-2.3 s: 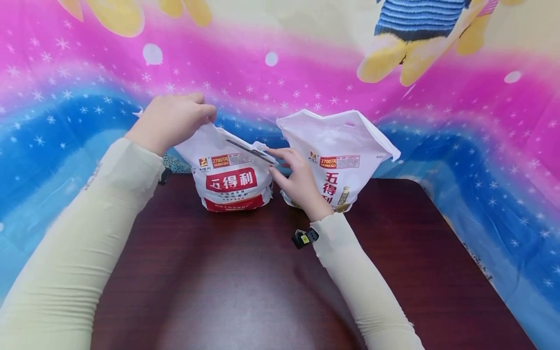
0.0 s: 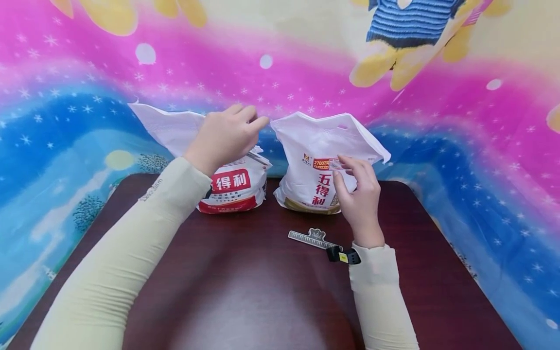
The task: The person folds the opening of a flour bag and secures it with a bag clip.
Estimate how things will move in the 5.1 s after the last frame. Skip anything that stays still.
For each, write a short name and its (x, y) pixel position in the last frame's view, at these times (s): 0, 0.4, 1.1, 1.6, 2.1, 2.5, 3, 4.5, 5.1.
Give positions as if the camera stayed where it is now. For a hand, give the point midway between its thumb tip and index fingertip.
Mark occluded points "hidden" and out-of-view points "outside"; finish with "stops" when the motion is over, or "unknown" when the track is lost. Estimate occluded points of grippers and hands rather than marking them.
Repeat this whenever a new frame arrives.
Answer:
left hand: (266, 127) (280, 128) (302, 121) (320, 121) (327, 116) (329, 117) (340, 124) (364, 147) (365, 152)
right hand: (341, 162) (354, 157) (381, 144) (395, 134) (404, 135) (395, 140) (375, 151) (365, 152) (364, 154)

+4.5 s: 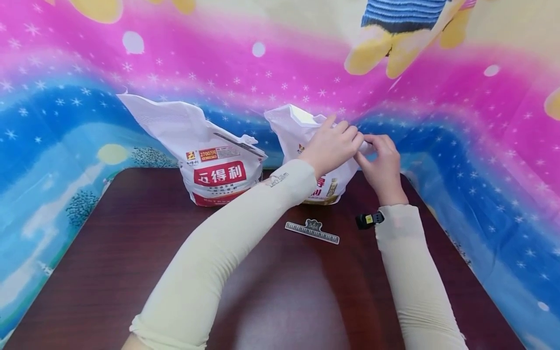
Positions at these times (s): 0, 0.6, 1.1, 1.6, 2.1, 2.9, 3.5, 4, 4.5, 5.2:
left hand: (359, 138) (360, 143) (355, 146) (346, 148) (341, 143) (333, 135) (334, 127) (331, 132) stops
right hand: (361, 143) (360, 144) (356, 146) (356, 150) (362, 149) (363, 148) (364, 147) (363, 147) (368, 147) (368, 160)

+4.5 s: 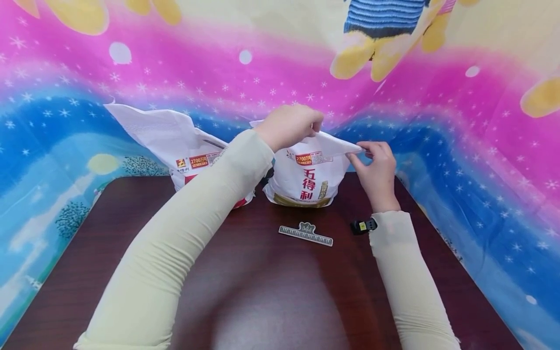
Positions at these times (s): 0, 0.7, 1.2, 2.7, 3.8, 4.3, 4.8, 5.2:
right hand: (356, 148) (356, 160) (341, 177) (308, 220) (306, 225) stops

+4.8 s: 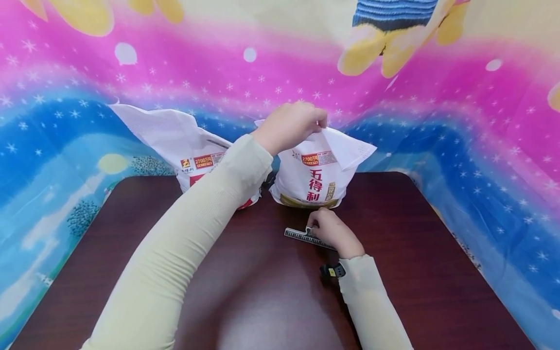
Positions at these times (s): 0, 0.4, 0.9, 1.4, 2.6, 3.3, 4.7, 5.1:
silver metal bag clip: (309, 237) (309, 237) (309, 238) (308, 237) (308, 226) (306, 218) (319, 202) (323, 198)
right hand: (313, 230) (312, 229) (312, 232) (312, 233) (316, 222) (318, 216) (329, 202) (334, 199)

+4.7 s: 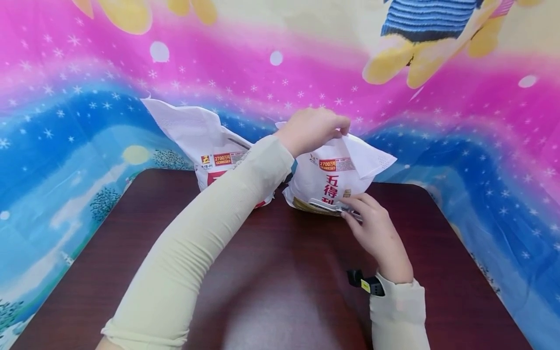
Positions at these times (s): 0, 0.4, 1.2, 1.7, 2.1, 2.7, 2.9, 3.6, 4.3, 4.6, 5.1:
silver metal bag clip: (335, 208) (340, 205) (349, 192) (364, 180) (372, 169) (381, 158) (381, 155) (383, 150) (387, 151) (385, 150) (380, 150)
right hand: (344, 208) (350, 206) (364, 191) (380, 180) (388, 167) (395, 156) (395, 154) (398, 149) (398, 149) (397, 147) (391, 145)

